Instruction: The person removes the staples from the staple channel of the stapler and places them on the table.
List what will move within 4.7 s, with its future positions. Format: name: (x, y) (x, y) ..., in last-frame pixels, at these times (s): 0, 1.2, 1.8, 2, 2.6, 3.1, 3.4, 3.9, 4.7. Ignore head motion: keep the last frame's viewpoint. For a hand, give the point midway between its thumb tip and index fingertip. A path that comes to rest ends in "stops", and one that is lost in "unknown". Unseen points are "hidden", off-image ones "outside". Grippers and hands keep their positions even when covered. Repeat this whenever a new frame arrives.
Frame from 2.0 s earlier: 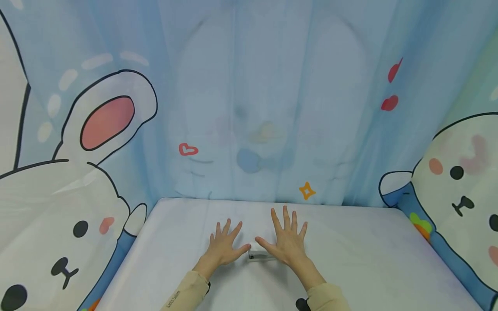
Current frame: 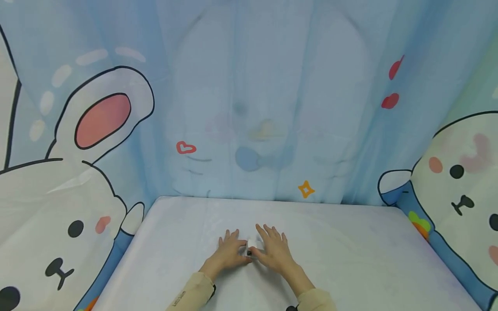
white stapler: (252, 248) (257, 246) (269, 251) (272, 252) (273, 252) (266, 253) hidden hidden (263, 252)
right hand: (267, 233) (267, 234) (293, 226) (310, 230) (314, 227) (285, 236) (285, 239) (287, 241) (284, 243)

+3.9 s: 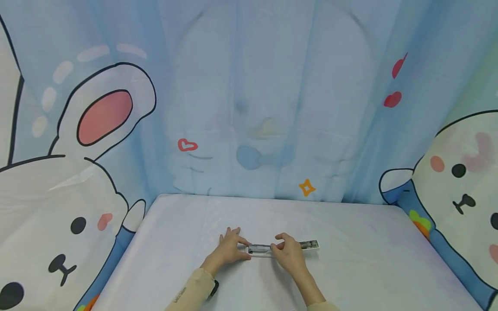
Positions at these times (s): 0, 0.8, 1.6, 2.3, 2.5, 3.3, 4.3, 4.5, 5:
white stapler: hidden (264, 249) (263, 249) (262, 250) (262, 250) hidden (273, 248) (273, 249) (283, 246)
silver staple strip: hidden hidden hidden hidden (262, 248) (255, 260) (255, 265) stops
right hand: (287, 239) (285, 241) (281, 243) (283, 242) (279, 244) (272, 256) (271, 262) (271, 262) (275, 248)

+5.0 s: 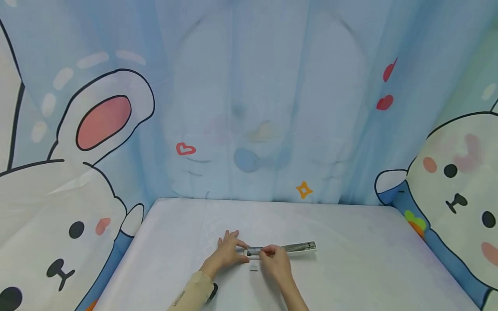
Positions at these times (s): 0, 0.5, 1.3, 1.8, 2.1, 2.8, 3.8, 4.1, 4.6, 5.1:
silver staple strip: hidden hidden hidden hidden hidden hidden (260, 254) (262, 259) (262, 263) (262, 265)

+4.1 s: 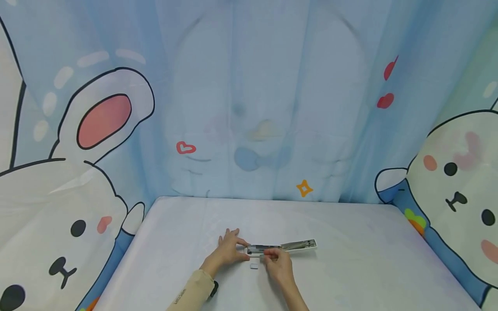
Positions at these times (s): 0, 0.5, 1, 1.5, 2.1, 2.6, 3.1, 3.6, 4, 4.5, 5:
white stapler: (275, 247) (275, 249) (275, 249) (275, 249) (275, 250) (275, 249) (275, 249) (282, 247) (291, 246) stops
right hand: (278, 252) (278, 255) (278, 256) (278, 257) (280, 259) (280, 260) (280, 260) (278, 250) (277, 243) (274, 242) (272, 242)

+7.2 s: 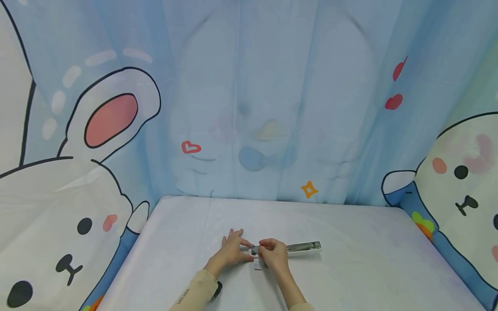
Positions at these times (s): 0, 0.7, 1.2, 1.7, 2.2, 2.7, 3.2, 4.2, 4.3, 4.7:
white stapler: hidden (291, 249) (289, 249) (288, 249) (288, 249) (290, 249) (294, 249) (279, 249) stops
silver staple strip: hidden hidden hidden hidden hidden (259, 248) (262, 249) (272, 256) (273, 257) (275, 262)
right hand: (273, 243) (272, 242) (271, 244) (272, 243) (274, 243) (276, 244) (279, 247) (291, 254) stops

